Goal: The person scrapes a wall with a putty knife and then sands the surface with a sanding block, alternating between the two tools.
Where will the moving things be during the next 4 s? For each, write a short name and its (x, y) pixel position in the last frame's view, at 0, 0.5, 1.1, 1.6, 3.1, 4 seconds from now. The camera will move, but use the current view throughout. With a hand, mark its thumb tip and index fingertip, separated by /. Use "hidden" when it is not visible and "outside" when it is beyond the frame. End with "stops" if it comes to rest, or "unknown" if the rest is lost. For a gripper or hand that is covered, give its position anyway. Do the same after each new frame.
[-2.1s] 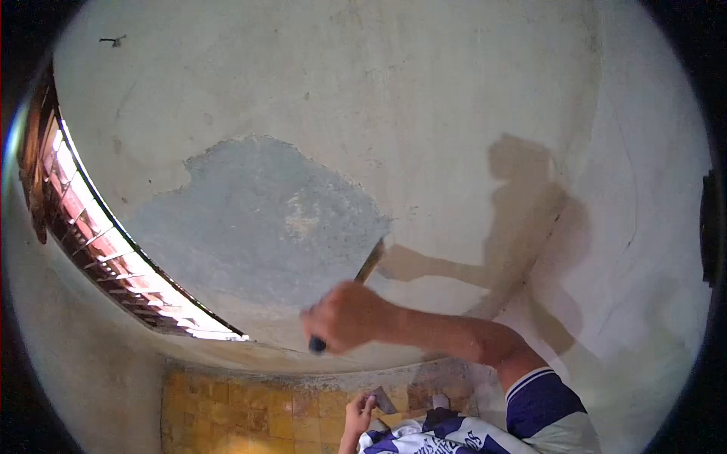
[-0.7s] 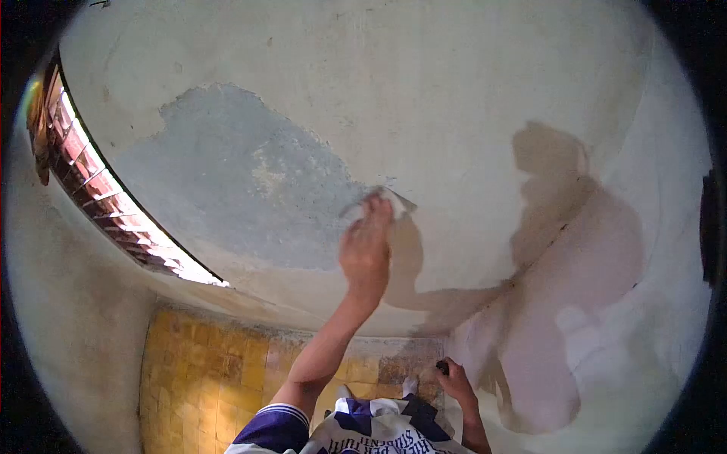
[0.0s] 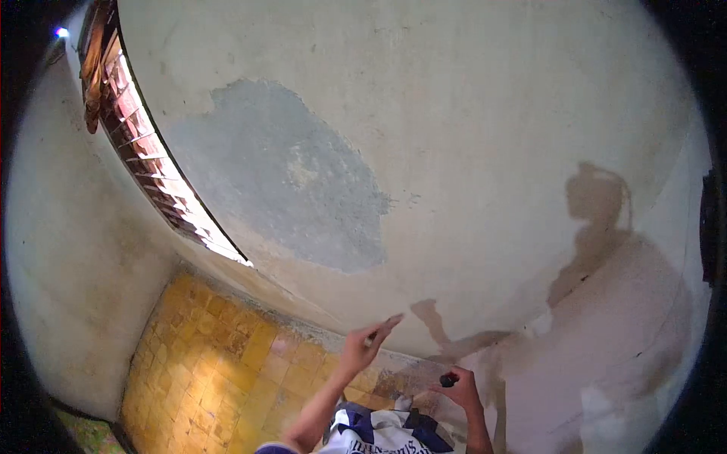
putty knife with black and yellow handle: (450, 379) (358, 318) (308, 255) (306, 248) (287, 261) (352, 338)
folded gray sandpaper: (383, 329) (339, 379) (307, 367) (295, 362) (289, 358) (287, 355)
left hand: (389, 331)/(396, 321) (350, 378)/(351, 372) (309, 370)/(310, 365) (295, 364)/(296, 359) (289, 362)/(290, 358) (285, 354)/(282, 352)
right hand: (435, 384)/(445, 380) (308, 362)/(346, 334) (250, 292)/(275, 284) (252, 273)/(275, 268) (235, 308)/(261, 294) (320, 335)/(342, 338)

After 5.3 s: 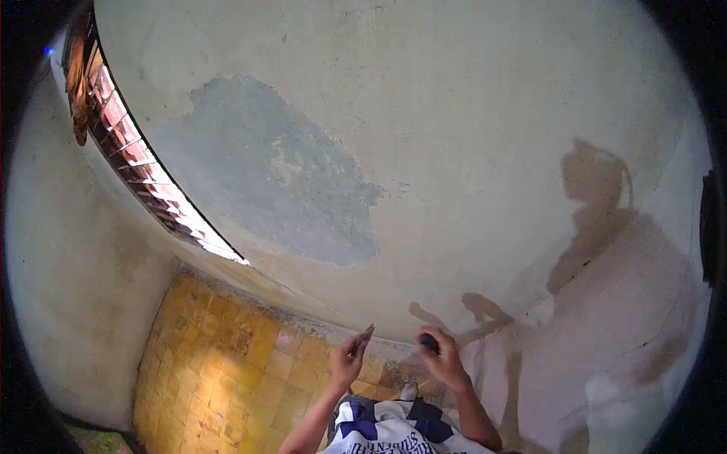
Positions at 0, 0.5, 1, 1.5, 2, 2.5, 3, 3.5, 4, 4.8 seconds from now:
putty knife with black and yellow handle: (431, 342) (310, 261) (316, 242) (325, 327) (368, 309) (363, 356) (394, 375) (387, 356) (302, 254) (289, 242)
folded gray sandpaper: (362, 339) (327, 374) (313, 379) (291, 365) (276, 336) (292, 310) (393, 225) (334, 359) (300, 352) (301, 356)
left hand: (364, 344)/(366, 338) (328, 377)/(327, 373) (315, 379)/(314, 376) (292, 365)/(291, 362) (275, 337)/(274, 336) (289, 314)/(286, 318) (376, 256)/(397, 243) (332, 362)/(338, 360) (301, 355)/(305, 351) (303, 356)/(304, 350)
right hand: (413, 346)/(418, 337) (265, 304)/(272, 298) (273, 284)/(279, 278) (294, 340)/(301, 330) (370, 345)/(392, 340) (368, 377)/(372, 369) (392, 395)/(396, 391) (360, 351)/(375, 350) (272, 267)/(266, 261) (255, 259)/(252, 252)

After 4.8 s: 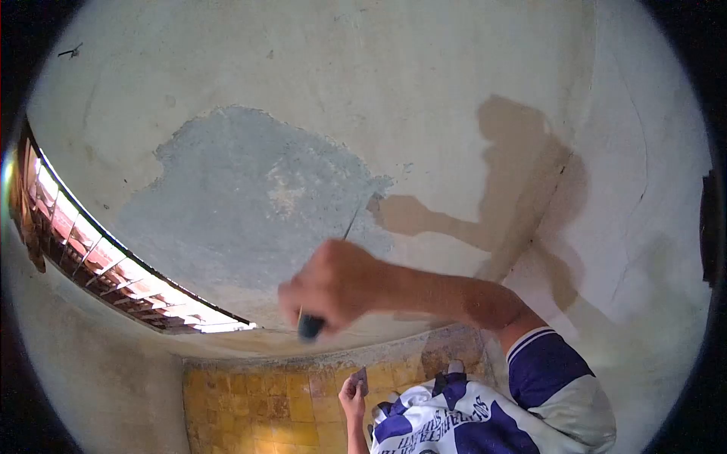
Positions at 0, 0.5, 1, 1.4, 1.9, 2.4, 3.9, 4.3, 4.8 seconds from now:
putty knife with black and yellow handle: (335, 259) (353, 264) (401, 328) (456, 293) (406, 293) (350, 256) (345, 266) (349, 297) (373, 349)
folded gray sandpaper: (359, 382) (357, 385) (352, 380) (357, 364) (350, 375) (338, 383) (333, 386) stops
left hand: (360, 382)/(358, 376) (360, 383)/(358, 377) (351, 378)/(349, 379) (357, 364)/(354, 364) (348, 375)/(347, 376) (336, 384)/(334, 381) stops
right hand: (305, 294)/(302, 287) (325, 305)/(319, 299) (391, 338)/(394, 328) (451, 329)/(462, 314) (396, 315)/(396, 294) (311, 291)/(328, 286) (324, 317)/(324, 309) (330, 343)/(330, 335) (358, 363)/(363, 349)

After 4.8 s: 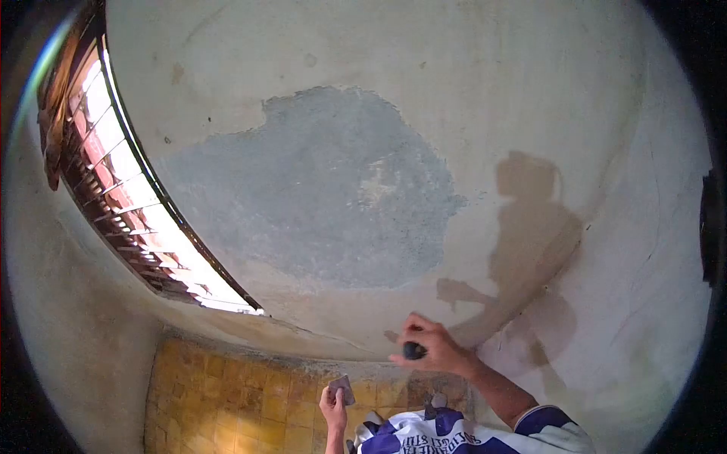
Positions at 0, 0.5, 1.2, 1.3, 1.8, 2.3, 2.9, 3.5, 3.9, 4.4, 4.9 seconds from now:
putty knife with black and yellow handle: (415, 348) (410, 371) (472, 314) (483, 296) (467, 282) (450, 250) (440, 243) (441, 251) (426, 271) (436, 257) (448, 257)
folded gray sandpaper: (341, 390) (334, 393) (324, 333) (325, 325) (301, 284) (280, 271) (273, 269) (279, 270) (300, 282) (326, 289) (339, 291)
left hand: (340, 390)/(338, 387) (335, 396)/(333, 391) (319, 334)/(316, 336) (319, 325)/(317, 326) (290, 288)/(298, 282) (274, 277)/(278, 277) (270, 280)/(275, 273) (271, 280)/(279, 275) (296, 290)/(301, 286) (323, 299)/(324, 294) (341, 302)/(337, 299)
right hand: (397, 360)/(404, 347) (401, 365)/(412, 365) (462, 332)/(476, 323) (466, 312)/(486, 304) (452, 296)/(469, 293) (438, 263)/(456, 259) (432, 254)/(447, 252) (430, 273)/(445, 275) (397, 269)/(408, 278) (384, 297)/(395, 284) (408, 284)/(422, 265)

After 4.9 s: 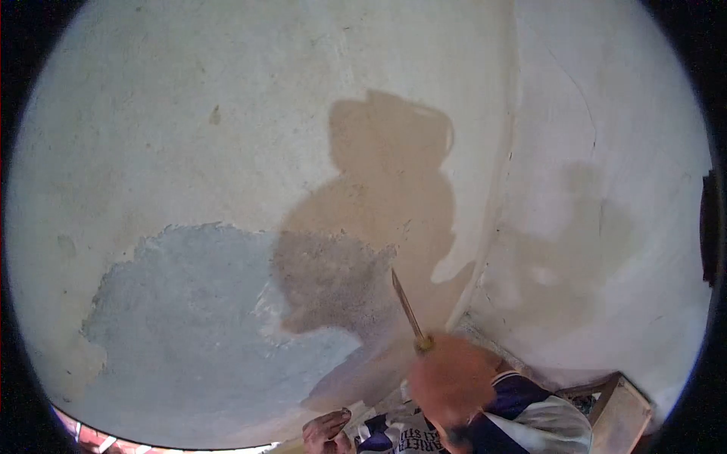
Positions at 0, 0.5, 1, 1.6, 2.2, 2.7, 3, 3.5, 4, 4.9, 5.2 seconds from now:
putty knife with black and yellow handle: (424, 342) (417, 357) (455, 432) (457, 434) (439, 383) (416, 354) (412, 373) (426, 348) (452, 390) (488, 383) (484, 382)
folded gray sandpaper: (333, 423) (346, 441) outside outside outside outside outside outside outside (360, 357) (263, 365)
left hand: (345, 434)/(337, 430) (358, 449)/(348, 444) outside outside outside outside outside outside outside (367, 376)/(362, 370) (270, 365)/(270, 373)
right hand: (407, 404)/(405, 377) (408, 425)/(410, 394) (444, 450)/(447, 433) (442, 451)/(451, 437) outside/(455, 431) (429, 447)/(434, 409) (409, 440)/(411, 401) (403, 412)/(421, 382) (444, 415)/(446, 398) (483, 396)/(481, 382) (466, 403)/(466, 386)

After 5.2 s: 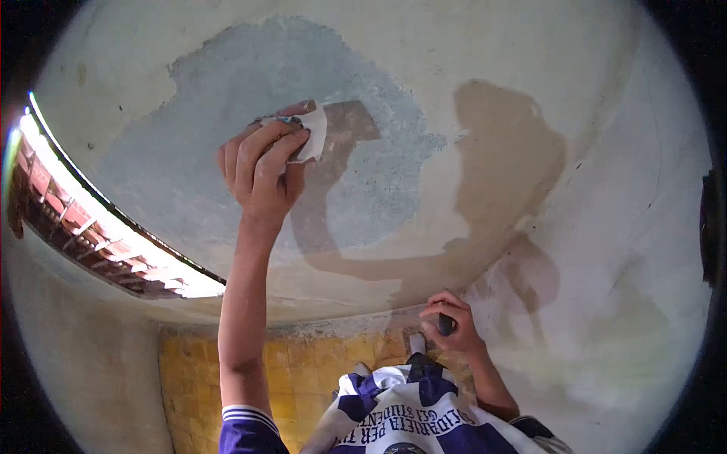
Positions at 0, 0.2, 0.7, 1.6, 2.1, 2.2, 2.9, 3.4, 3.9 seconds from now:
putty knife with black and yellow handle: (444, 323) (425, 307) (397, 217) (382, 328) (416, 293) (412, 263) (365, 308) (369, 302) (381, 257)
folded gray sandpaper: (301, 132) (307, 118) (297, 119) (286, 175) (342, 333) (340, 343) (307, 351) (306, 334) (304, 337)
left hand: (305, 139)/(303, 135) (305, 125)/(307, 120) (296, 126)/(298, 121) (287, 188)/(287, 186) (347, 341)/(344, 337) (346, 352)/(344, 347) (311, 358)/(309, 354) (310, 340)/(307, 339) (309, 343)/(307, 340)
right hand: (418, 331)/(427, 316) (400, 313)/(417, 302) (348, 255)/(373, 258) (365, 339)/(382, 326) (382, 308)/(403, 318) (361, 308)/(384, 314) (352, 311)/(363, 306) (331, 334)/(341, 324) (359, 300)/(364, 293)

